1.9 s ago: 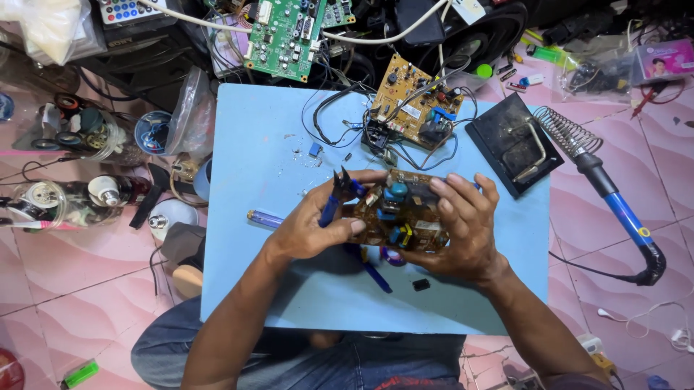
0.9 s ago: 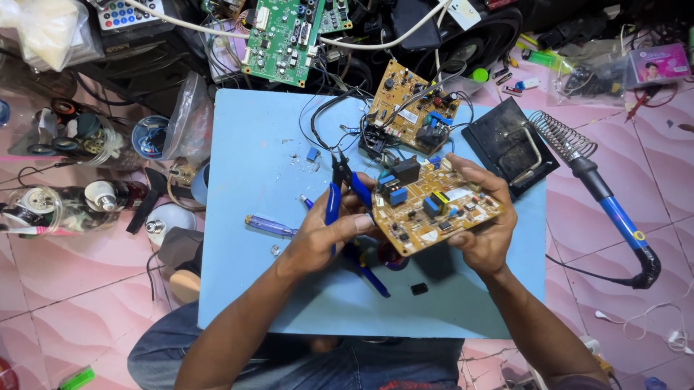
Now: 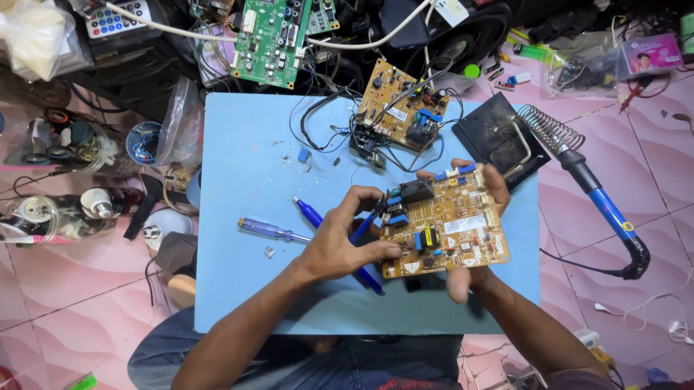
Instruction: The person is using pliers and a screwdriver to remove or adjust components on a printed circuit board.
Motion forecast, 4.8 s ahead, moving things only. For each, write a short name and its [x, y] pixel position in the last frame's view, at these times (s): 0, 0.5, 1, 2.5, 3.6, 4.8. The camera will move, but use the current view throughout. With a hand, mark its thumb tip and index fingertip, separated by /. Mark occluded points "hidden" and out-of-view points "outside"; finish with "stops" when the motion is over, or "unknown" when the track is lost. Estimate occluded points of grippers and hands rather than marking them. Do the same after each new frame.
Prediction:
brown circuit board with yellow transformer: [445, 223] [432, 220] [442, 209] [428, 238] [429, 239] [442, 222]
blue-handled cutting pliers: [371, 219] [366, 208] [359, 210] [366, 223] [367, 224] [374, 219]
left hand: [397, 248]/[384, 201] [394, 230]/[377, 201] [381, 236]/[384, 197] [396, 248]/[382, 194] [396, 250]/[383, 197] [398, 237]/[387, 192]
right hand: [447, 300]/[491, 163] [468, 290]/[466, 170] [526, 218]/[451, 151] [503, 225]/[422, 181] [504, 224]/[420, 178] [496, 244]/[474, 152]

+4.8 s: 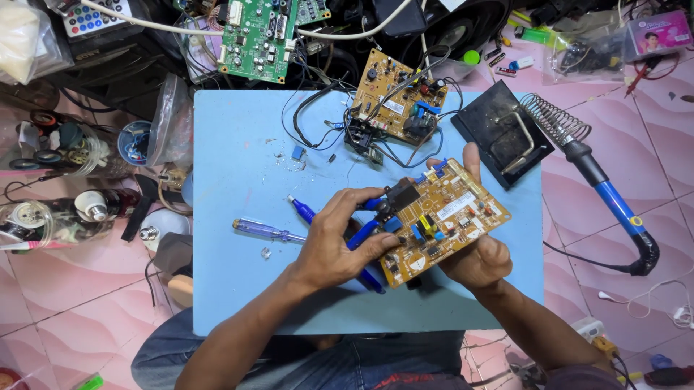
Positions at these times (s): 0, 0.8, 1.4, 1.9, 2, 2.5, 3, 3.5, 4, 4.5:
brown circuit board with yellow transformer: [440, 222] [406, 196] [426, 215] [414, 212] [403, 214] [394, 219] [397, 224] [413, 195] [408, 202] [408, 205]
blue-handled cutting pliers: [370, 220] [365, 191] [357, 217] [348, 215] [339, 210] [331, 207] [342, 214] [338, 196] [347, 204] [352, 206]
left hand: [395, 238]/[383, 191] [365, 214]/[389, 208] [383, 233]/[375, 191] [376, 225]/[363, 175] [370, 219]/[357, 170] [361, 216]/[353, 173] [369, 221]/[362, 180] [311, 191]/[335, 164] [318, 187]/[346, 175] [329, 190]/[350, 183]
right hand: [497, 246]/[474, 148] [433, 199]/[462, 143] [447, 242]/[456, 145] [423, 261]/[433, 147] [409, 259]/[423, 152] [402, 268]/[404, 162] [399, 270]/[397, 171] [406, 233]/[424, 150] [406, 239]/[412, 156] [412, 241]/[406, 160]

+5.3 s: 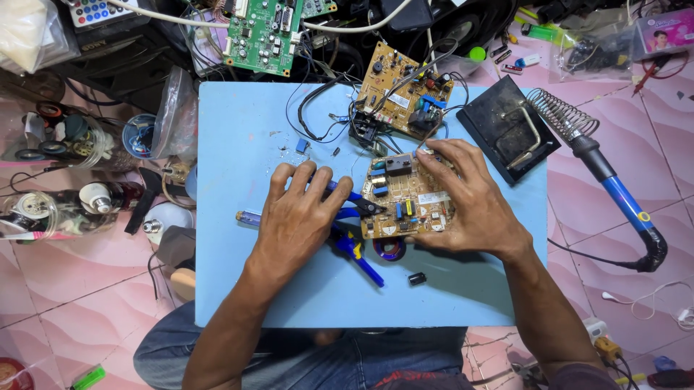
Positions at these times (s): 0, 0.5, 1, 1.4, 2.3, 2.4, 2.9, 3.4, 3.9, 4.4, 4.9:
blue-handled cutting pliers: [354, 203] [350, 204] [353, 204] [350, 204] [351, 205] [351, 205] [351, 205] [333, 185] [339, 197] [330, 175] [330, 169]
left hand: [334, 185]/[346, 183] [330, 183]/[336, 183] [335, 188]/[342, 180] [338, 195]/[341, 181] [329, 188]/[341, 183] [328, 189]/[339, 183] [329, 193]/[338, 185] [330, 187]/[337, 161] [359, 208]/[365, 165] [349, 201]/[359, 171] [348, 195]/[357, 171]
right hand: [408, 237]/[414, 152] [411, 236]/[411, 152] [411, 238]/[408, 157] [411, 237]/[411, 156] [403, 238]/[407, 156] [402, 240]/[406, 158] [408, 237]/[406, 163] [409, 237]/[417, 157] [404, 252]/[412, 161] [407, 259]/[411, 168] [411, 259]/[409, 171]

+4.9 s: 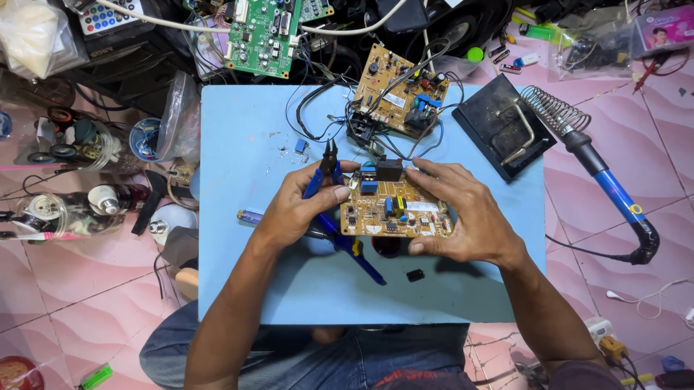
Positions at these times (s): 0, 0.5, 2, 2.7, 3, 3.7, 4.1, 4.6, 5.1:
brown circuit board with yellow transformer: [396, 203] [399, 205] [409, 192] [406, 193] [406, 192] [407, 186] [408, 180] [419, 168] [417, 165]
blue-handled cutting pliers: [326, 168] [331, 173] [363, 212] [365, 214] [364, 212] [337, 196] [338, 195] [372, 204] [369, 203]
left hand: [344, 193]/[354, 169] [344, 194]/[355, 175] [347, 206]/[357, 180] [344, 202]/[357, 184] [344, 198]/[355, 181] [350, 210]/[351, 185] [337, 201]/[331, 162] [356, 200]/[352, 175] [361, 204]/[350, 178]
right hand: [406, 256]/[404, 169] [417, 252]/[405, 180] [401, 232]/[415, 156] [397, 232]/[409, 158] [397, 231]/[411, 157] [401, 227]/[422, 146] [397, 223]/[429, 143] [393, 207]/[444, 136] [389, 202]/[442, 144]

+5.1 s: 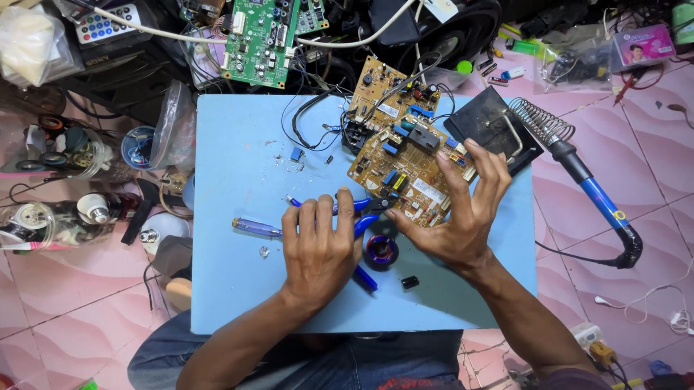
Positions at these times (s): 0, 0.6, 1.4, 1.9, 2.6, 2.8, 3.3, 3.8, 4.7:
brown circuit board with yellow transformer: [412, 173] [407, 175] [412, 175] [372, 193] [367, 241] [371, 233] [368, 229] [403, 207] [413, 201]
blue-handled cutting pliers: [365, 210] [362, 209] [346, 202] [281, 166] [315, 168] [316, 169] [324, 179] [341, 198] [355, 196]
left hand: [357, 211]/[347, 186] [336, 207]/[340, 191] [338, 208]/[331, 182] [319, 178]/[324, 161] [338, 190]/[350, 186] [337, 190]/[350, 181] [352, 209]/[354, 187] [333, 200]/[329, 161] [322, 190]/[345, 169]
right hand: [385, 209]/[436, 153] [383, 209]/[428, 150] [388, 209]/[432, 150] [378, 251]/[406, 164] [373, 237]/[370, 199] [378, 229]/[379, 190] [375, 254]/[380, 179] [397, 219]/[415, 157] [402, 210]/[433, 171]

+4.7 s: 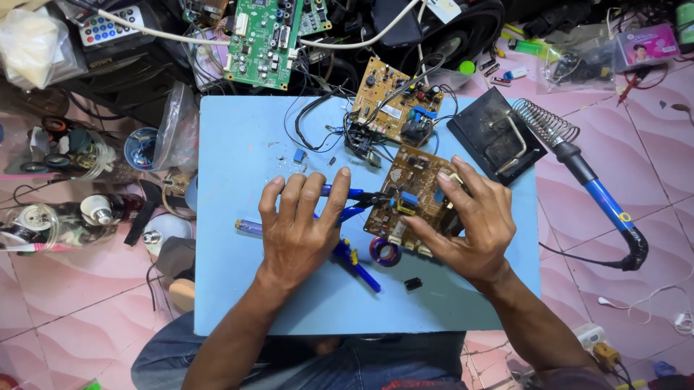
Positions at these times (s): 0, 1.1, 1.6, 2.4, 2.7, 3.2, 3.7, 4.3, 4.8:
brown circuit board with yellow transformer: [415, 204] [407, 208] [407, 212] [402, 213] stops
blue-handled cutting pliers: [358, 199] [353, 199] [353, 201] [355, 202] [357, 201] [355, 199] [334, 187] [353, 198] [355, 219]
left hand: [325, 193]/[348, 172] [328, 182]/[343, 175] [331, 184]/[340, 181] [335, 185]/[341, 182] [337, 183]/[341, 181] [329, 185]/[340, 180] [328, 195]/[329, 159] [349, 209]/[354, 171] [350, 234]/[371, 199]
right hand: [405, 213]/[436, 174] [399, 212]/[426, 175] [394, 210]/[418, 177] [392, 214]/[385, 201] [391, 210]/[385, 199] [391, 210]/[383, 199] [387, 229]/[389, 194] [403, 265]/[387, 180] [403, 262]/[396, 193]

